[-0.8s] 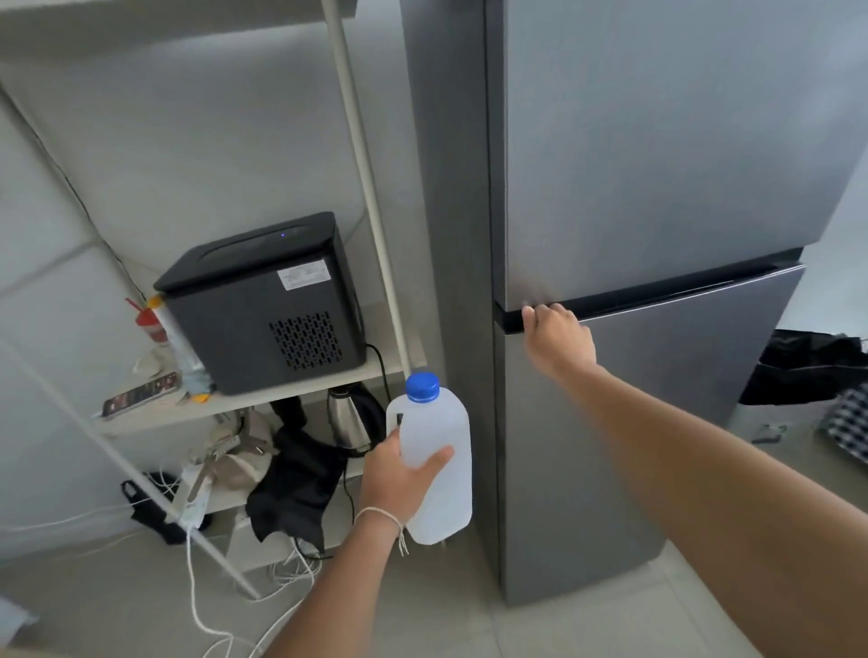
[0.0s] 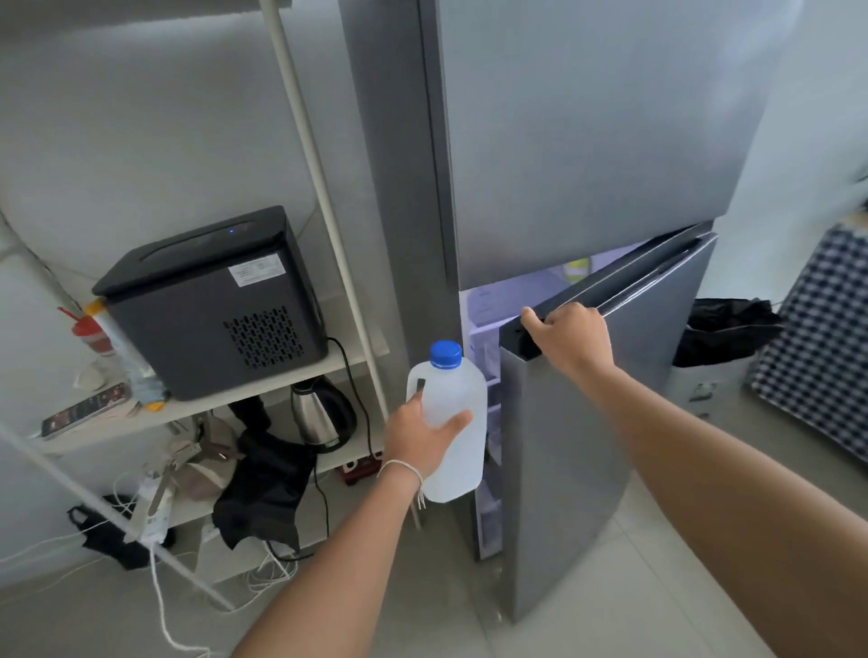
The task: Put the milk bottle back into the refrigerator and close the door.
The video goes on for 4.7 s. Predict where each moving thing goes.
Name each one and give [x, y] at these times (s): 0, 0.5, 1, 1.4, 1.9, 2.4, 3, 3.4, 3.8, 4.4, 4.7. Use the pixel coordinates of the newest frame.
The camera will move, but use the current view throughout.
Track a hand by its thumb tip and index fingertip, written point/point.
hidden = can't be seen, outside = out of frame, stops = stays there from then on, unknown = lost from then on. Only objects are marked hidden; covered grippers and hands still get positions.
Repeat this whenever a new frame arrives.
white milk bottle with blue cap: [449, 425] [577, 447] [681, 505] [676, 519] [726, 554] [730, 559] [724, 555] [727, 547] stops
gray lower refrigerator door: [604, 414] [709, 482] [781, 467] [798, 442] [798, 442] [798, 442] [798, 442] [798, 442] [798, 442] [769, 462] [754, 464]
left hand: [472, 410]/[445, 402] [606, 440]/[573, 421] [713, 506]/[675, 475] [702, 528]/[673, 499] [717, 572]/[714, 532] [705, 566]/[715, 537] [713, 532]/[714, 530] [689, 523]/[685, 534] [733, 483]/[740, 495] outside outside
right hand: [529, 313]/[562, 345] [746, 381]/[770, 390] outside [724, 535]/[748, 514] [704, 561]/[736, 547] [720, 553]/[756, 549] [751, 556]/[764, 567] [770, 575]/[770, 587] outside outside outside

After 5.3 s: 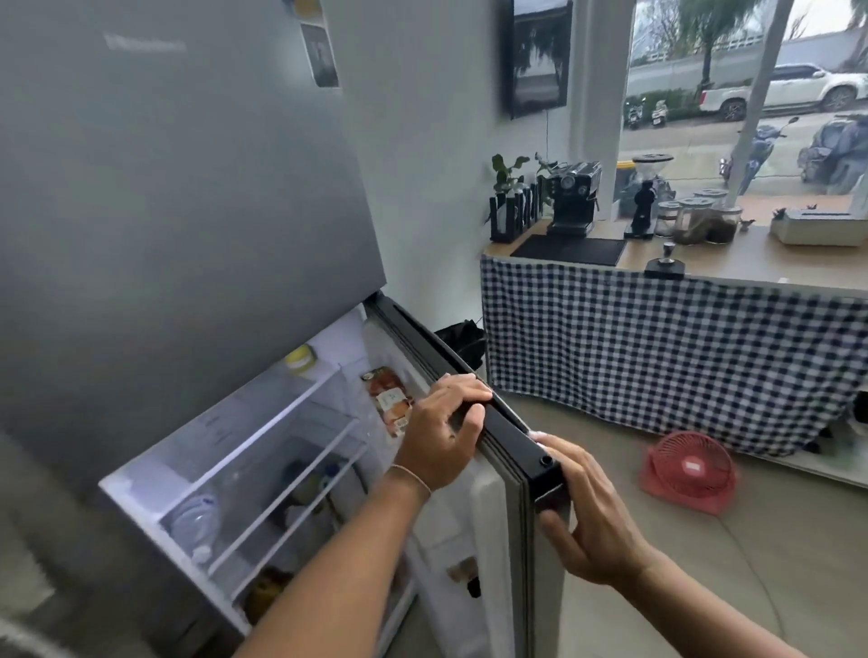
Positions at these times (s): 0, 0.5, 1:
gray lower refrigerator door: [468, 522] [381, 508] [369, 483]
left hand: [476, 402]/[490, 399] [155, 543]/[142, 488] [101, 520]/[77, 520]
right hand: [539, 497]/[534, 439] [220, 561]/[195, 519] [166, 545]/[133, 498]

